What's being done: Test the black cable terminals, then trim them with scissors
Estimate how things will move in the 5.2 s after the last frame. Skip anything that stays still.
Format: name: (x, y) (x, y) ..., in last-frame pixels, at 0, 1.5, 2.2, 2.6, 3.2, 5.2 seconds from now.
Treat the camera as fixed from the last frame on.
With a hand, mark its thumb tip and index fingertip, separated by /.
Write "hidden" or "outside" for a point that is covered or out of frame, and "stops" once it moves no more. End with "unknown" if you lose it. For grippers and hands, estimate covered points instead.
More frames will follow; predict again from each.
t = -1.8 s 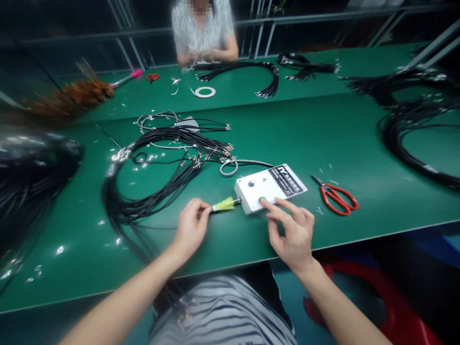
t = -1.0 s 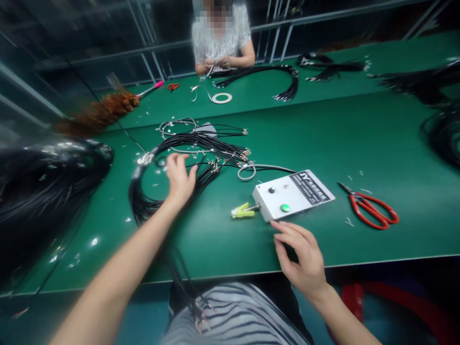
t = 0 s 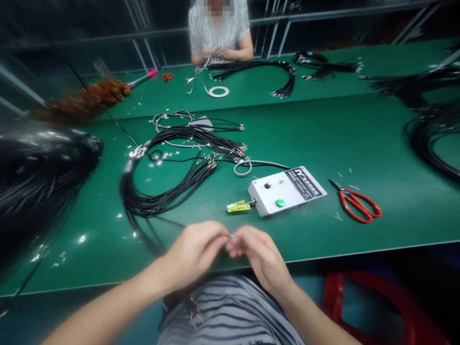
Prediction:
black cable with terminal: (160, 220) (160, 225) (160, 224) (160, 227) (163, 224) (152, 160)
left hand: (226, 238)/(231, 246) (226, 227)/(226, 232) (224, 228)/(225, 234) (223, 224)/(223, 230) (223, 212)/(223, 217) (185, 144)/(184, 145)
right hand: (241, 232)/(232, 243) (231, 231)/(232, 237) (239, 227)/(235, 229) (228, 227)/(227, 227) (242, 206)/(241, 204) (270, 239)/(262, 236)

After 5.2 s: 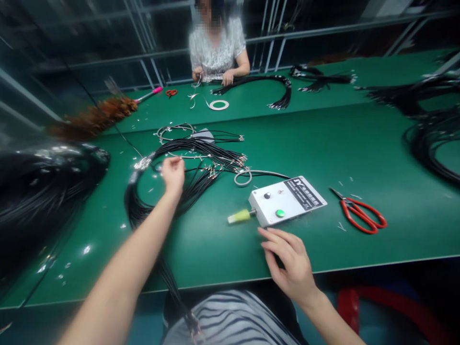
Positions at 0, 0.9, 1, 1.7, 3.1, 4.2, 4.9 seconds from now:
black cable with terminal: hidden (149, 243) (152, 236) (159, 237) (160, 241) (163, 239) (165, 235)
left hand: (186, 156)/(185, 157) (202, 265)/(208, 270) (208, 256)/(214, 259) (225, 249)/(229, 257) (220, 246)/(223, 262) (223, 243)/(228, 249) (222, 220)/(224, 226)
right hand: (271, 250)/(262, 247) (253, 256)/(244, 251) (243, 254)/(236, 252) (232, 250)/(231, 244) (227, 241)/(225, 246) (235, 244)/(233, 247) (241, 213)/(241, 216)

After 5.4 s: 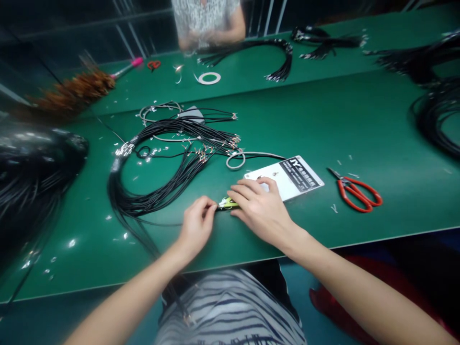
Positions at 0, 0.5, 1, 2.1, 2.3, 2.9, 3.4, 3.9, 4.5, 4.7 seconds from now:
right hand: (236, 203)/(232, 196) (281, 214)/(278, 217) (264, 231)/(259, 227) (217, 237)/(219, 235) (224, 231)/(221, 229) (212, 228)/(211, 231) (216, 228)/(218, 232) (221, 229)/(220, 231) (235, 206)/(229, 196) (235, 198)/(230, 198)

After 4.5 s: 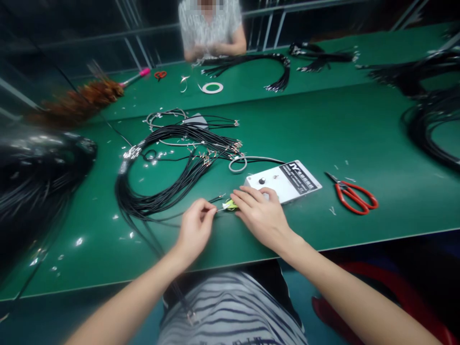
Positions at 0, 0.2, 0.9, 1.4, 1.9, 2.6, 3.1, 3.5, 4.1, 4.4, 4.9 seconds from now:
black cable with terminal: (156, 222) (158, 221) (161, 219) (163, 219) (156, 226) (143, 166) hidden hidden hidden hidden hidden
black cable with terminal: hidden hidden hidden hidden hidden hidden (144, 238) (144, 229) (151, 221) stops
left hand: (215, 209)/(215, 214) (217, 206)/(218, 212) (219, 204)/(221, 210) (219, 205)/(221, 211) (209, 207)/(211, 210) (182, 155)/(180, 158) (179, 288)/(177, 299) (199, 263)/(203, 270) (222, 231)/(227, 238) (220, 229)/(222, 235) (220, 230)/(221, 236)
right hand: (237, 207)/(232, 197) (238, 199)/(233, 199) (239, 199)/(234, 200) (276, 209)/(276, 206) (278, 216)/(280, 215) (261, 235)/(257, 230) (254, 242)/(247, 235) (237, 246)/(229, 242) (236, 226)/(230, 230) (228, 228)/(227, 231) (230, 224)/(226, 226)

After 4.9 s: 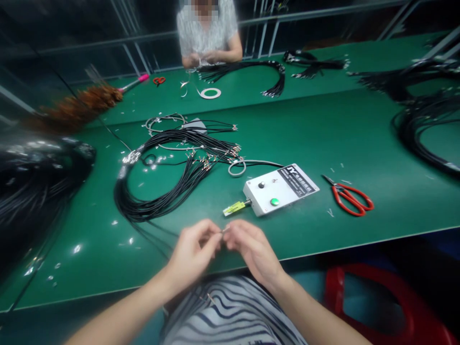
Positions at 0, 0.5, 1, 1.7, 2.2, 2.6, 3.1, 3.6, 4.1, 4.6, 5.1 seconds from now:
black cable with terminal: (155, 226) (154, 226) (153, 227) (154, 227) (154, 227) (156, 229) (155, 237) (158, 232) (161, 228) (162, 230) (156, 241)
left hand: (222, 234)/(222, 241) (221, 231)/(220, 237) (220, 232)/(218, 238) (217, 231)/(213, 234) (223, 229)/(226, 229) (220, 228)/(224, 232) (217, 222)/(220, 229) (218, 211)/(221, 217) (221, 212)/(223, 217) (221, 212)/(224, 217) (213, 217)/(215, 222)
right hand: (231, 228)/(227, 230) (231, 228)/(226, 228) (223, 232)/(224, 238) (217, 227)/(214, 229) (224, 229)/(225, 236) (233, 230)/(230, 225) (241, 217)/(235, 210) (239, 204)/(234, 204) (241, 204)/(235, 205) (275, 210)/(268, 205) (283, 217)/(279, 217)

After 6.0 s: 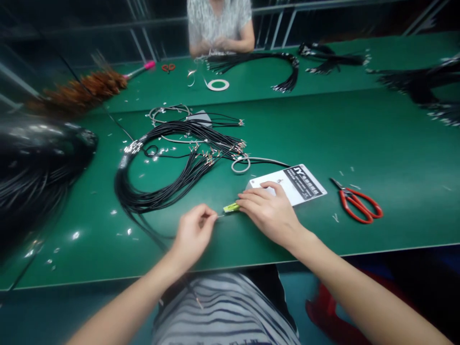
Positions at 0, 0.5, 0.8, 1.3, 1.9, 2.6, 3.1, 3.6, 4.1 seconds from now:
black cable with terminal: hidden hidden hidden hidden hidden (137, 230) (141, 231) (142, 227) (143, 223)
left hand: (215, 215)/(216, 221) (216, 210)/(217, 215) (216, 208)/(219, 214) (218, 206)/(221, 212) (217, 206)/(219, 212) (197, 227)/(190, 225) (214, 247)/(221, 253) (214, 236)/(217, 240) (214, 231)/(215, 232)
right hand: (241, 205)/(237, 203) (240, 201)/(236, 201) (239, 199)/(237, 202) (239, 201)/(235, 200) (283, 219)/(276, 218) (254, 250)/(242, 246) (227, 240)/(221, 244) (225, 234)/(223, 231) (215, 231)/(216, 235)

